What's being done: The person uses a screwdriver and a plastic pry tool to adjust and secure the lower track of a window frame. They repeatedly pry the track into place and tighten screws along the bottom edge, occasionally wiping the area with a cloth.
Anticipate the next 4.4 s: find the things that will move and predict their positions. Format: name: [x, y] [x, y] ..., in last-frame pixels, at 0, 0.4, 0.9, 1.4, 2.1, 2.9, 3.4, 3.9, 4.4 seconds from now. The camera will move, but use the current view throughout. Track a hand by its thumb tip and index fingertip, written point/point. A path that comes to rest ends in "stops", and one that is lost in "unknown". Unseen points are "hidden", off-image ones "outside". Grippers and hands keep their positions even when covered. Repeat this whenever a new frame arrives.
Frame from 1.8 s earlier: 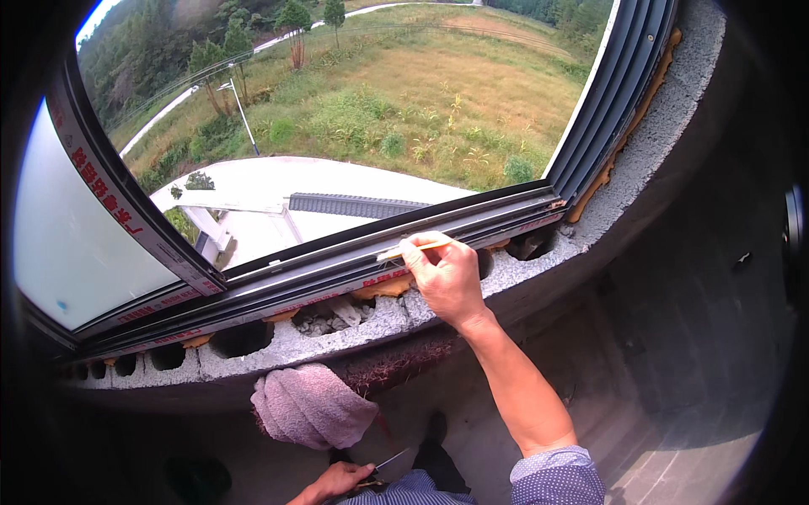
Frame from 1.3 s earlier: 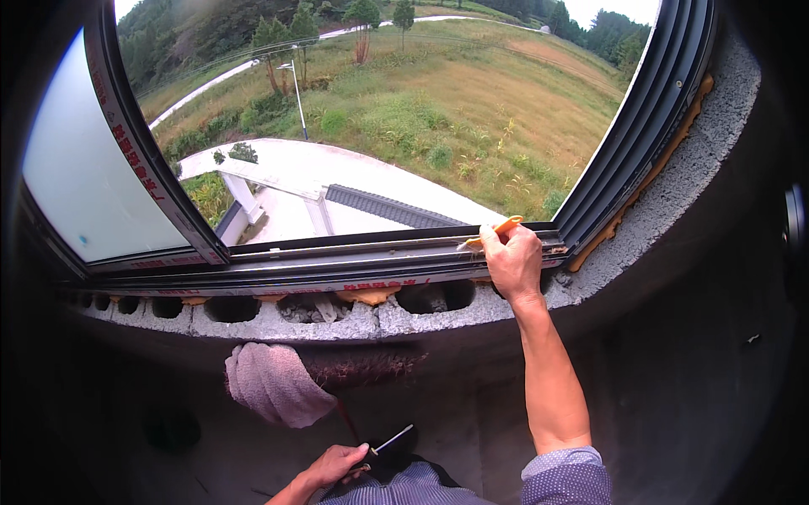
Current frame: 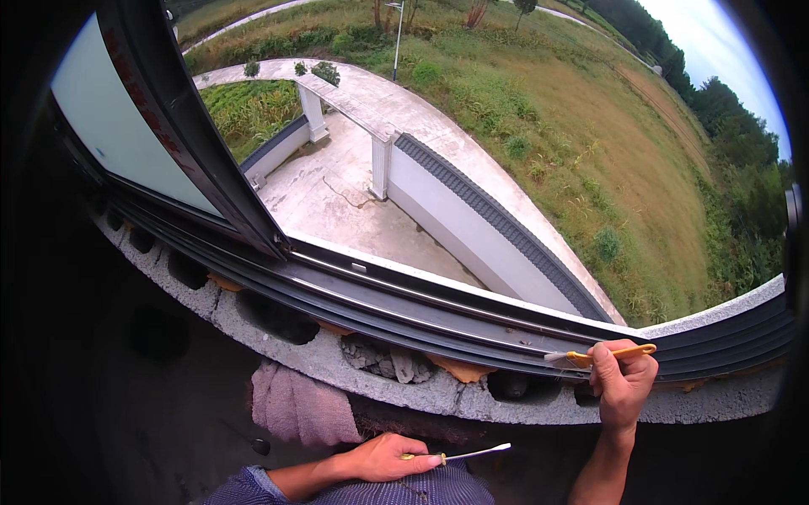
small yellow-handled brush: [599, 356] [377, 323] [558, 359] [479, 350] [614, 360] [580, 323] [604, 357] [612, 371] [731, 402]
black and yellow screwdriver: [441, 458] [444, 455] [445, 452] [445, 448] [451, 449] [440, 443] [453, 442] [454, 443] [466, 442]
left hand: [438, 460]/[425, 467] [440, 459]/[430, 461] [442, 456]/[433, 458] [438, 447]/[419, 465] [447, 448]/[426, 462] [435, 442]/[424, 457] [449, 441]/[431, 457] [453, 441]/[447, 452] [463, 442]/[453, 455]
right hand: [597, 347]/[590, 354] [364, 326]/[365, 316] [554, 358]/[553, 359] [465, 357]/[467, 339] [610, 354]/[610, 350] [575, 320]/[571, 322] [602, 354]/[601, 349] [611, 367]/[609, 362] [727, 394]/[737, 388]

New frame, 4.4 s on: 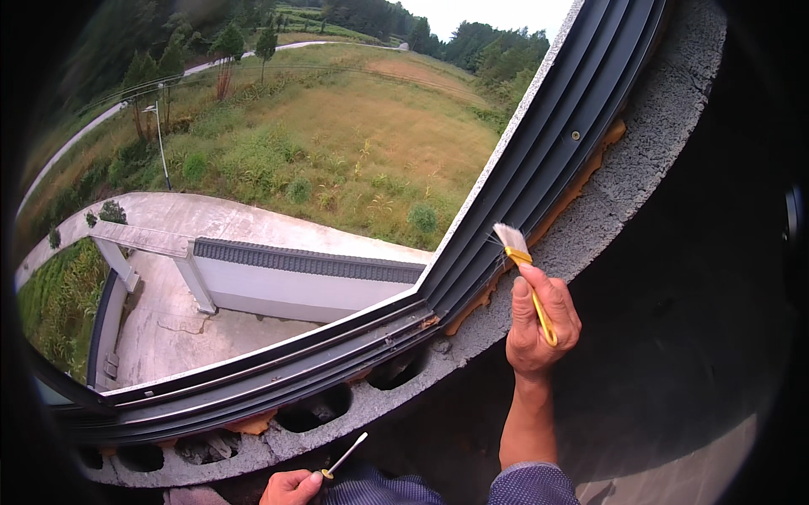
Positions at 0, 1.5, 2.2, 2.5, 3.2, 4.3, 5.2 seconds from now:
small yellow-handled brush: [528, 280] [473, 310] [441, 350] [407, 348] [271, 379] [355, 302] [285, 361]
left hand: [319, 476]/[329, 488] [322, 476]/[331, 484] [319, 466]/[328, 483] [328, 470]/[335, 490] [321, 477]/[330, 500] [316, 475]/[324, 493] [304, 486]/[315, 498]
right hand: [514, 279]/[524, 264] [467, 304]/[470, 300] [434, 344]/[436, 343] [399, 344]/[400, 343] [265, 385]/[264, 381] [340, 303]/[348, 306] [279, 364]/[284, 362]

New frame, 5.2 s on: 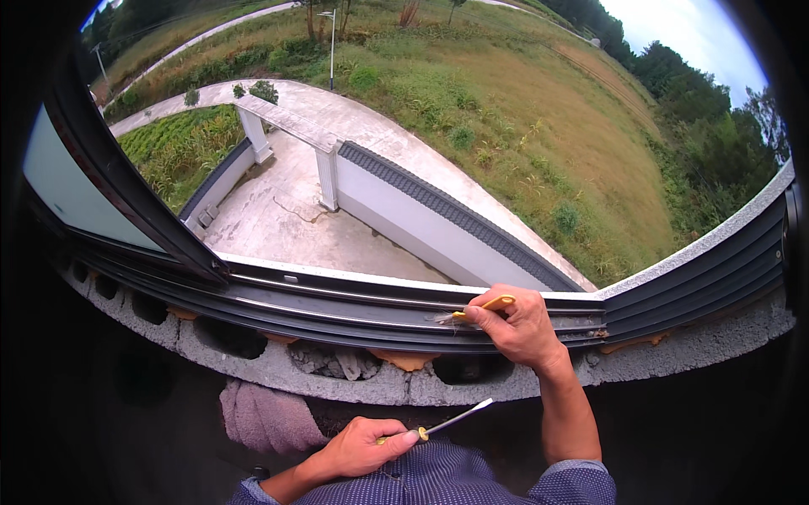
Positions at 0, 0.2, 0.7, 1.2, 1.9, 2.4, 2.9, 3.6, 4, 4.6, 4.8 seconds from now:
small yellow-handled brush: [478, 309] [569, 310] [486, 340] [600, 331] [581, 418] [524, 435] [575, 398] [567, 398] [555, 398] [568, 406] [564, 409]
black and yellow screwdriver: [422, 433] [430, 436] [441, 445] [472, 439] [540, 375] [532, 374] [534, 396] [542, 390] [547, 390] [546, 405] [545, 407]
thin brownish pry tool: hidden hidden hidden [448, 481] hidden hidden [554, 392] [543, 374] [547, 373] [535, 347] [531, 343]
left hand: [415, 436]/[407, 448] [423, 436]/[413, 450] [437, 444]/[420, 460] [469, 438]/[462, 455] [534, 369]/[525, 404] [526, 369]/[518, 399] [529, 406]/[521, 379] [524, 410]/[533, 382] [527, 409]/[536, 381] [519, 363]/[511, 357] [518, 357]/[510, 355]
right hand: [472, 310]/[475, 310] [566, 306]/[569, 307] [478, 342]/[476, 338] [596, 328]/[595, 327] [570, 408]/[567, 402] [505, 422]/[523, 409] [561, 388]/[546, 396] [549, 382]/[542, 392] [544, 386]/[529, 382] [564, 390]/[544, 393] [560, 395]/[542, 397]

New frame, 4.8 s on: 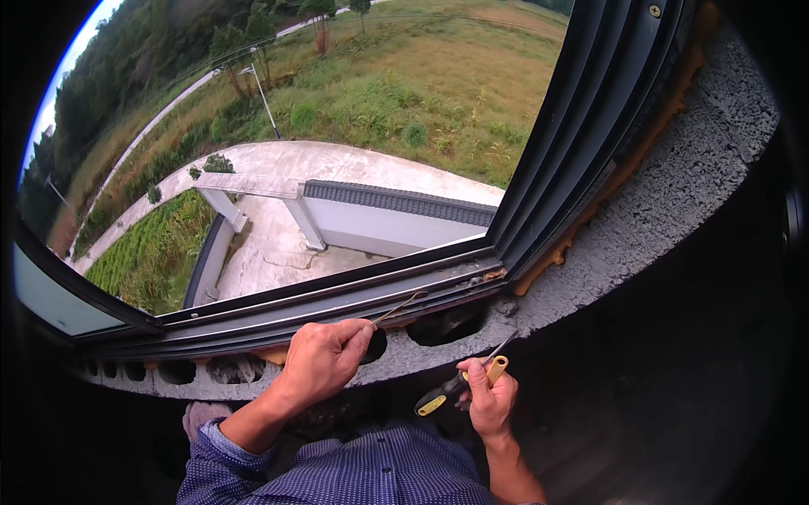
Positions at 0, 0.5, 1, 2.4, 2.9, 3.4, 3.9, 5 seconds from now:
small yellow-handled brush: [492, 375] [492, 378] [472, 400] [484, 423] [551, 338] [556, 313] [572, 358] [540, 313]
black and yellow screwdriver: [463, 377] [465, 393] [450, 401] [468, 382] [514, 315] [515, 302] [527, 334] [505, 296]
thin brownish pry tool: [389, 313] [417, 306] [441, 300] [447, 298] [453, 295] [468, 291] [475, 315] [476, 280]
left hand: [371, 331]/[372, 331] [401, 321]/[390, 329] [429, 312]/[414, 325] [433, 311]/[419, 325] [437, 313]/[427, 323] [454, 307]/[443, 321] [457, 336]/[442, 347] [458, 303]/[444, 314]
right hand: [474, 360]/[459, 367] [471, 369]/[458, 386] [443, 398]/[462, 362] [447, 414]/[459, 383] [488, 333]/[517, 301] [491, 309]/[515, 288] [508, 349]/[531, 321] [484, 307]/[511, 286]

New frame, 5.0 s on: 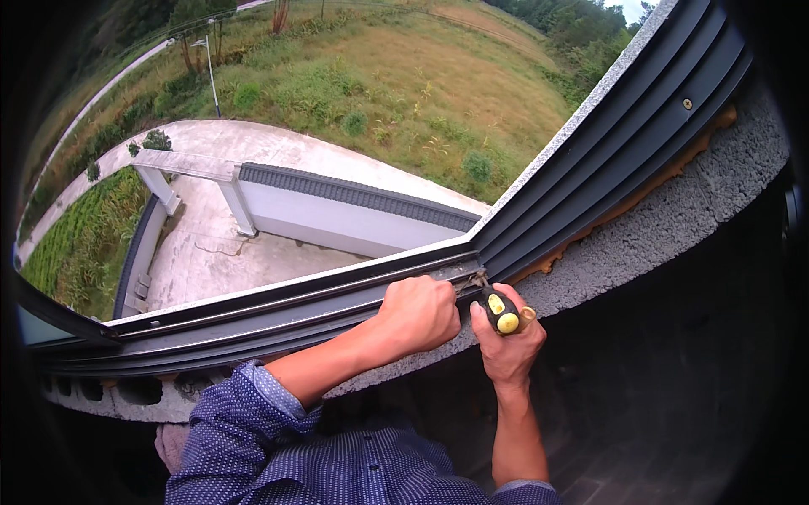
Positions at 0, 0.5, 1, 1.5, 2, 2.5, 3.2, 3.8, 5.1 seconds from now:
small yellow-handled brush: [526, 314] [552, 356] [578, 375] [540, 311] [548, 312] [571, 352] [560, 330] [561, 335] [531, 330]
black and yellow screwdriver: [493, 299] [509, 330] [537, 346] [503, 295] [508, 302] [524, 334] [515, 310] [516, 314] [497, 308]
thin brownish pry tool: [463, 283] [467, 309] [450, 310] [452, 284] [473, 286] [470, 303] [451, 287] [464, 283] [467, 274]
left hand: [446, 305]/[430, 315] [449, 329]/[433, 339] [432, 327]/[417, 337] [431, 295]/[420, 308] [455, 290]/[442, 304] [457, 327]/[444, 337] [426, 294]/[413, 309] [442, 290]/[424, 301] [456, 280]/[442, 299]
right hand: [474, 309]/[497, 290] [498, 345]/[517, 320] [522, 362]/[542, 336] [485, 306]/[507, 284] [492, 311]/[508, 290] [506, 347]/[524, 322] [500, 323]/[520, 298] [501, 326]/[521, 299] [479, 319]/[500, 291]

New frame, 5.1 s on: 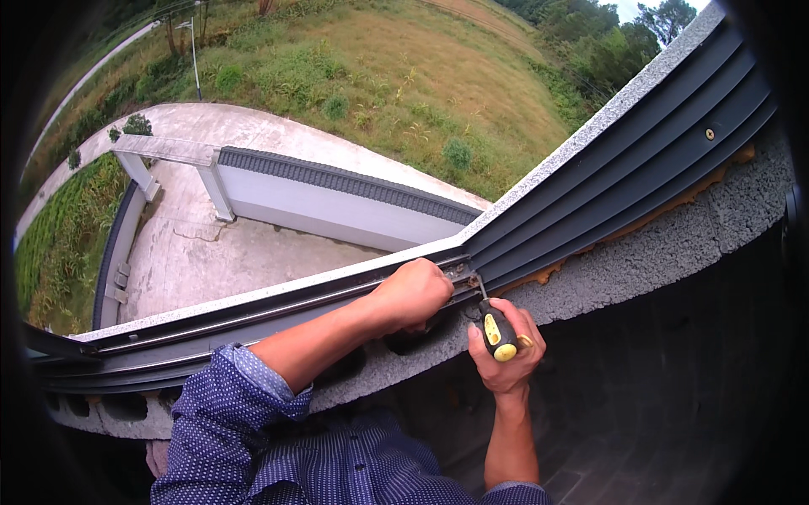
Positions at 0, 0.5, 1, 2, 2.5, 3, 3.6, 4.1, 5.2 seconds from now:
small yellow-handled brush: [525, 341] [522, 355] [535, 404] [519, 410] [510, 348] [513, 343] [546, 392] [527, 384] [503, 332]
black and yellow screwdriver: [490, 317] [488, 326] [502, 372] [490, 368] [483, 328] [483, 324] [515, 369] [489, 351] [474, 309]
thin brownish pry tool: [460, 280] [462, 285] [472, 337] [441, 296] [455, 291] [460, 286] [461, 351] [399, 289] [446, 276]
left hand: [448, 286]/[434, 306] [450, 291]/[429, 312] [458, 337]/[436, 355] [421, 304]/[403, 321] [434, 298]/[415, 310] [445, 292]/[429, 312] [444, 358]/[422, 367] [377, 295]/[359, 318] [423, 277]/[409, 300]
right hand: [471, 328]/[494, 300] [468, 338]/[493, 309] [481, 384]/[506, 358] [468, 385]/[497, 360] [463, 339]/[486, 309] [463, 334]/[484, 305] [494, 381]/[517, 357] [469, 366]/[495, 337] [455, 320]/[479, 291]

